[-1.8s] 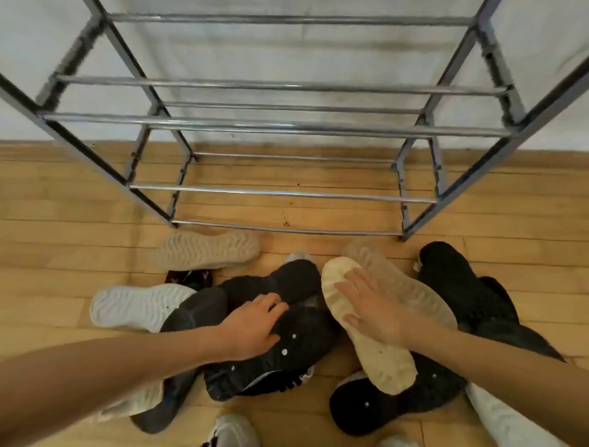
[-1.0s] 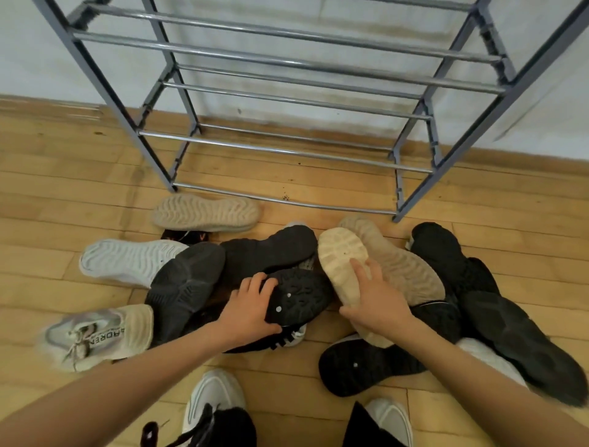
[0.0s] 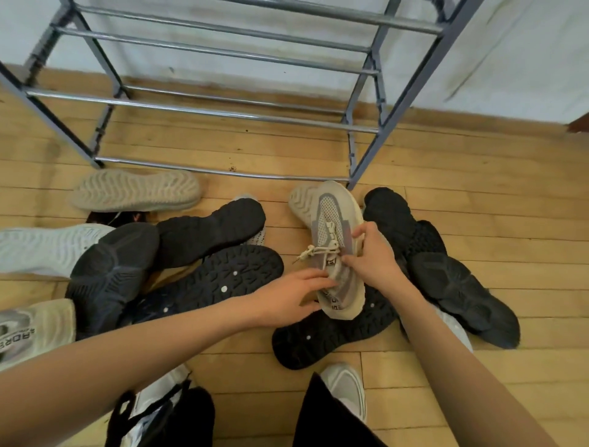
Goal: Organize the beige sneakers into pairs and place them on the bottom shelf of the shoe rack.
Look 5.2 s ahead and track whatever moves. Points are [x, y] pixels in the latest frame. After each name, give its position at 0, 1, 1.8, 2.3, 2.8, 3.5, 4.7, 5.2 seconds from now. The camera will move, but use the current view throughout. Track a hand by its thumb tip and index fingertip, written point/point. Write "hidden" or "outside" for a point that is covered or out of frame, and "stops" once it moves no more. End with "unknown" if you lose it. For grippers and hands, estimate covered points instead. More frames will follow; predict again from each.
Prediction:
beige sneaker with grey panels and lettered strap: [336, 251] [237, 224] [221, 212] stops
beige sneaker with yellow stripe: [304, 205] [328, 227] [266, 218] [274, 222] [294, 199] [314, 219] [308, 209] [308, 209]
beige sneaker with yellow stripe: [136, 191] [136, 191] [136, 191] [136, 191] [136, 191] [136, 191] [202, 188] [240, 202]
left hand: [322, 300]/[336, 274] [220, 245]/[235, 238] [200, 207]/[218, 220] [246, 258]/[240, 234] [273, 239]/[267, 222] [231, 221]/[234, 212] [211, 224]/[181, 169] [228, 235]/[225, 216]
right hand: [339, 251]/[352, 234] [324, 226]/[334, 207] [285, 224]/[273, 218] [293, 239]/[292, 239] [296, 221]/[308, 194] [278, 210]/[282, 192] [218, 181]/[218, 180] [248, 232]/[253, 200]

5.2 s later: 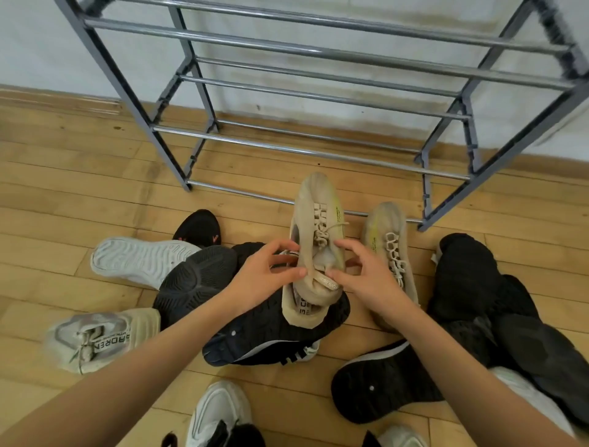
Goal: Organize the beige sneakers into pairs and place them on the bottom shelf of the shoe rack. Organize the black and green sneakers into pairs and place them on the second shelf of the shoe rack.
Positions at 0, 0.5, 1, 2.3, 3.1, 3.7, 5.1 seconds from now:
beige sneaker with grey panels and lettered strap: [304, 309] [304, 309] [304, 309] [304, 309] [304, 309] [304, 309] [306, 258]
beige sneaker with yellow stripe: [390, 258] [390, 258] [384, 266] [319, 193] [213, 152] [225, 150] [225, 149]
beige sneaker with yellow stripe: [318, 238] [340, 222] [419, 263] [387, 201] [273, 146] [263, 157] [264, 153]
left hand: [305, 270]/[303, 251] [317, 260]/[316, 239] [376, 287]/[368, 265] [300, 223]/[299, 207] [198, 168]/[200, 161] [204, 160]/[204, 153] [303, 267]/[285, 246]
right hand: [324, 269]/[330, 237] [348, 258]/[356, 235] [436, 290]/[439, 274] [394, 242]/[393, 221] [276, 168]/[279, 167] [264, 176]/[269, 168] [319, 245]/[332, 224]

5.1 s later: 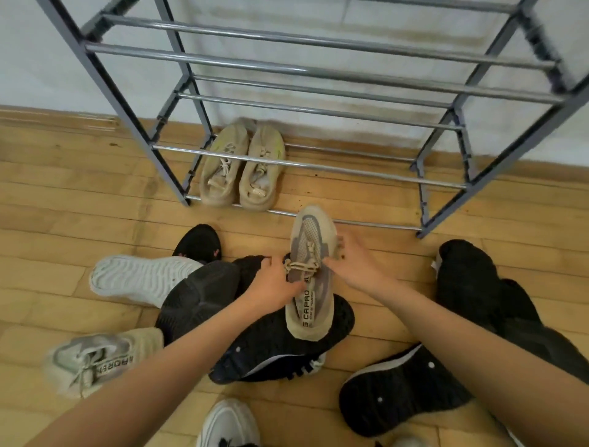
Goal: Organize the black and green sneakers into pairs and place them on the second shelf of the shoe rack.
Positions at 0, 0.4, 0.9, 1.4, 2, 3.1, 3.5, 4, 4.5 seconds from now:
beige sneaker with grey panels and lettered strap: [310, 272] [328, 270] [382, 281] stops
beige sneaker with grey panels and lettered strap: [103, 359] [103, 359] [103, 359] [103, 359] [103, 359] [103, 359] [103, 359] [103, 359] [108, 342]
black sneaker with red heel tab: [195, 302] [195, 302] [195, 302] [195, 302] [191, 322] [272, 268] [275, 271] [286, 268] [285, 269]
left hand: [306, 280]/[287, 258] [313, 291]/[314, 269] [352, 291]/[357, 270] [316, 286]/[304, 250] [226, 313]/[224, 255] [241, 281]/[238, 261] [257, 273]/[271, 263] [244, 281]/[241, 266] [178, 327]/[170, 281]
right hand: [320, 257]/[332, 235] [338, 295]/[348, 267] [391, 300]/[400, 277] [351, 274]/[354, 249] [292, 280]/[295, 248] [295, 222]/[295, 226] [299, 232]/[309, 216] [292, 270]/[297, 238] [289, 269]/[294, 244]

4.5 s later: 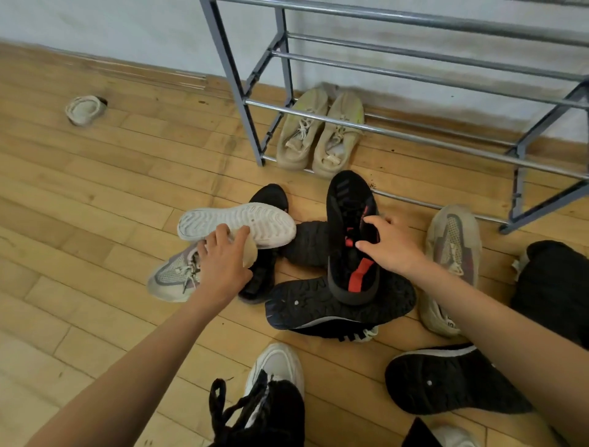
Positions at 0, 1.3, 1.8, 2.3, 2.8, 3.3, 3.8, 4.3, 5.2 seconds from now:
beige sneaker with grey panels and lettered strap: [451, 267] [451, 267] [453, 284] [454, 279] [469, 223] [470, 175] [467, 168] stops
beige sneaker with grey panels and lettered strap: [198, 267] [439, 210] [472, 235] [474, 234] [457, 169] [451, 143] [443, 146] [441, 146] [435, 153]
left hand: [247, 271]/[245, 229] [410, 246]/[390, 223] [409, 254]/[403, 226] [408, 252]/[402, 230] [401, 210]/[391, 191] [408, 181]/[408, 172] [404, 184]/[403, 177] [403, 183]/[408, 178] [342, 276]/[340, 260]
right hand: [356, 238]/[363, 216] [433, 239]/[422, 229] [445, 286]/[459, 281] [456, 299]/[454, 289] [480, 239]/[476, 241] [480, 179]/[475, 197] [484, 173]/[471, 186] [484, 174]/[475, 185] [375, 239]/[382, 235]

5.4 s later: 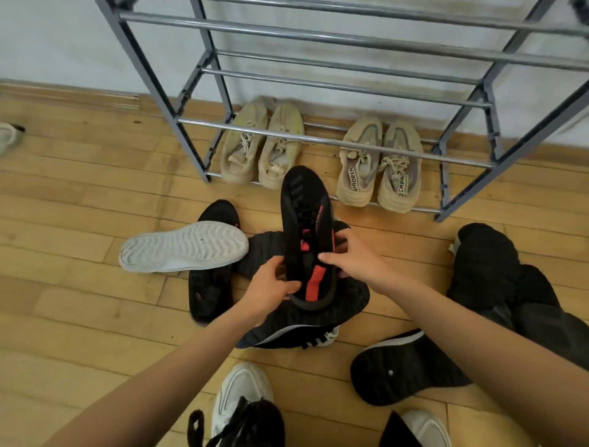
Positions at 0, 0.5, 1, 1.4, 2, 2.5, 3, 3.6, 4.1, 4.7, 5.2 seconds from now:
black sneaker with red heel tab: [308, 238] [328, 236] [328, 235] [330, 238] [330, 238] [330, 238] [333, 237] [365, 210] [355, 237] [388, 242] [390, 237]
white sneaker: [183, 247] [182, 247] [207, 211] [271, 229] [359, 239] [394, 269] [400, 319] stops
black and green sneaker: [302, 315] [302, 315] [302, 315] [302, 315] [302, 315] [302, 315] [292, 312] [272, 281] [258, 248] [296, 260] [275, 255]
black sneaker with white pattern: [265, 251] [265, 251] [265, 251] [265, 251] [265, 251] [265, 251] [265, 251] [265, 251] [265, 251] [265, 251] [321, 242]
left hand: [301, 283]/[297, 259] [231, 271]/[216, 230] [212, 196]/[208, 183] [276, 168]/[283, 163] [306, 230]/[291, 224] [327, 291]/[315, 268] [299, 328]/[301, 271] [268, 286]/[281, 262] [242, 241]/[256, 237] [271, 247]/[282, 249] [262, 271]/[257, 244]
right hand: [317, 251]/[327, 240] [340, 251]/[346, 231] [338, 242]/[344, 239] [296, 225]/[300, 214] [379, 226]/[368, 222] [409, 254]/[411, 251] [341, 251]/[347, 249] [384, 226]/[375, 228] [374, 253]/[375, 258] [407, 260]/[410, 265] [332, 259]/[332, 228]

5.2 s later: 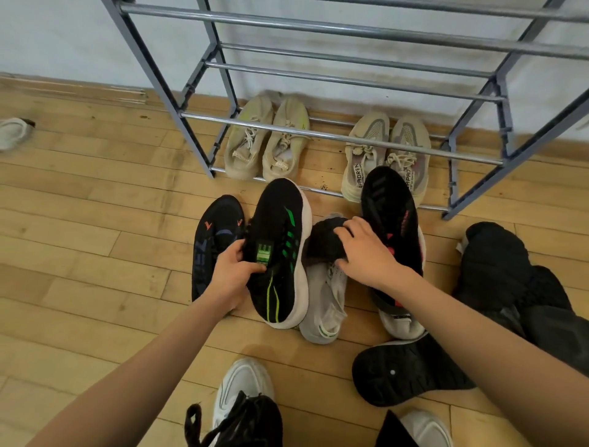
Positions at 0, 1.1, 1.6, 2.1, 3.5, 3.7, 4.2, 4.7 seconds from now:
black and green sneaker: [278, 252] [243, 261] [278, 266] [274, 263] stops
black sneaker with white pattern: [324, 240] [301, 227] [326, 253] [350, 256] [383, 255] stops
black and green sneaker: [419, 367] [419, 367] [419, 367] [419, 367] [431, 287] [404, 243] [388, 243] [347, 245]
left hand: [265, 268]/[260, 240] [218, 274]/[216, 245] [276, 272]/[270, 242] [340, 266]/[335, 258] [444, 301]/[442, 271] [414, 261]/[414, 234] [368, 264]/[380, 254] [324, 256]/[324, 245]
right hand: [335, 257]/[336, 225] [334, 236]/[327, 237] [339, 249]/[344, 253] [365, 268]/[363, 259] [495, 254]/[484, 234] [472, 219]/[476, 185] [423, 234]/[428, 225] [401, 215]/[393, 206]

